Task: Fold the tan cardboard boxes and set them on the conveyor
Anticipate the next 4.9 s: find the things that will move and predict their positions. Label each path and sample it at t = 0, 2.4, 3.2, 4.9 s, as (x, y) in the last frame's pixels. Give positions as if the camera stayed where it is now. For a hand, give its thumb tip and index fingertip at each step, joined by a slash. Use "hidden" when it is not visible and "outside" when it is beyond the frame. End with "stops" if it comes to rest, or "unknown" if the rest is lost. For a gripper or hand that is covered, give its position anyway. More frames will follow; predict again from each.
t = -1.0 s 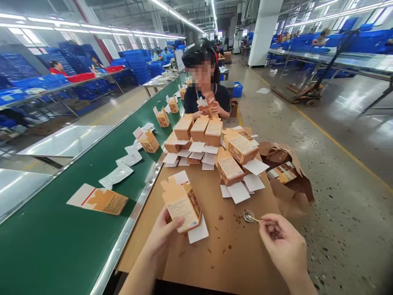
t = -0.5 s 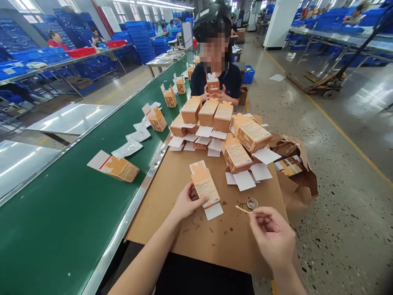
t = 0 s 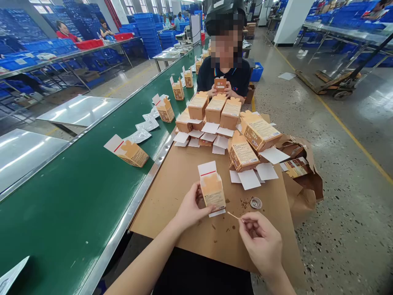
cotton swab: (234, 216) hidden (213, 214) hidden
tan cardboard box: (212, 191) (110, 161) stops
tan cardboard box: (198, 105) (160, 99) (199, 183) (110, 179)
left hand: (216, 208)/(209, 187) (165, 110)/(161, 114) (203, 196)/(198, 185) (115, 185)/(65, 180)

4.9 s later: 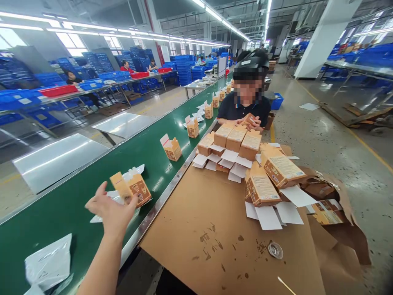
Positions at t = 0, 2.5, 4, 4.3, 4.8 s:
tan cardboard box: (136, 189) (183, 215) (144, 202) (149, 179) (149, 179)
tan cardboard box: (223, 134) (223, 134) (223, 134) (223, 134) (206, 136)
left hand: (136, 195)/(102, 183) (185, 210)/(178, 197) (154, 199)/(136, 194) (152, 194)/(130, 191) (208, 123)/(201, 124)

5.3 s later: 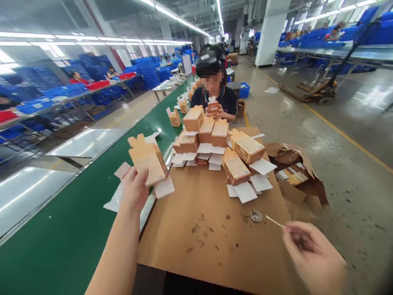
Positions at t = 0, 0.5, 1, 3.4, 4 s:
cotton swab: (274, 222) (261, 220) (214, 231) (278, 231) (262, 220)
tan cardboard box: (149, 161) (197, 207) (197, 203) (128, 176) (128, 176)
tan cardboard box: (186, 143) (186, 143) (186, 143) (185, 116) (191, 217)
left hand: (154, 166)/(154, 165) (200, 216)/(191, 204) (200, 213)/(194, 203) (190, 124)/(177, 122) (202, 231)/(197, 219)
right hand: (278, 226)/(282, 229) (264, 220)/(263, 221) (218, 231)/(214, 235) (286, 237)/(290, 241) (263, 218)/(265, 222)

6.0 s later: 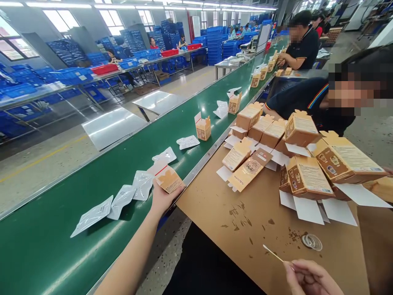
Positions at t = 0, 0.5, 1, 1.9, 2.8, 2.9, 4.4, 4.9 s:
cotton swab: hidden hidden (328, 275) (305, 248) (263, 244) (267, 247) (322, 256) (318, 251)
tan cardboard box: (237, 154) (237, 154) (237, 154) (226, 193) (238, 208) (236, 211) (148, 169) (148, 169)

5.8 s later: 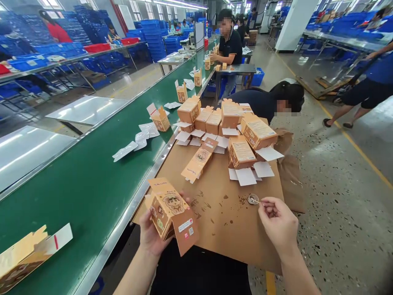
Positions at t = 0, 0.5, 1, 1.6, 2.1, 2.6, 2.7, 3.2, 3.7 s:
cotton swab: (257, 201) (262, 202) (206, 217) (216, 219) (226, 228) (218, 226) (216, 226) (236, 224) (262, 212)
tan cardboard box: (168, 209) (181, 206) (186, 192) (190, 199) (195, 205) (127, 198) (118, 198) (111, 180) (111, 180)
tan cardboard box: (199, 161) (199, 161) (199, 161) (199, 161) (199, 161) (199, 161) (199, 161) (199, 161) (206, 152)
left hand: (150, 204)/(173, 190) (165, 202)/(185, 193) (187, 192)/(185, 184) (197, 214)/(187, 193) (198, 216)/(186, 200) (146, 201)/(126, 196) (139, 200)/(117, 196) (113, 199)/(72, 202) (211, 163)/(201, 147)
right hand: (259, 201)/(260, 204) (267, 203)/(270, 208) (209, 219)/(207, 225) (223, 222)/(221, 229) (235, 232)/(234, 239) (226, 229)/(228, 236) (223, 229)/(226, 236) (242, 231)/(246, 234) (269, 217)/(271, 222)

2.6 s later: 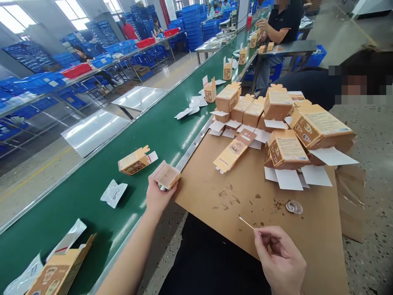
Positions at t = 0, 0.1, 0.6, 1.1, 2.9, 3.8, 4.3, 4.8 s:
cotton swab: (247, 223) (244, 222) (268, 227) (307, 224) (299, 213) (243, 219) (268, 232) (272, 235)
tan cardboard box: (166, 175) (160, 174) (156, 157) stops
tan cardboard box: (233, 152) (233, 152) (233, 152) (239, 145) hidden (239, 182) (234, 193) (233, 200)
left hand: (177, 182)/(162, 174) (172, 179)/(155, 172) (153, 175)/(126, 171) (243, 158)/(233, 139) unknown
right hand: (256, 229)/(257, 237) (253, 228)/(254, 235) (276, 237)/(279, 242) (319, 233)/(318, 239) (304, 212)/(302, 214) (247, 220)/(243, 222) (279, 238)/(277, 245) (285, 245)/(281, 253)

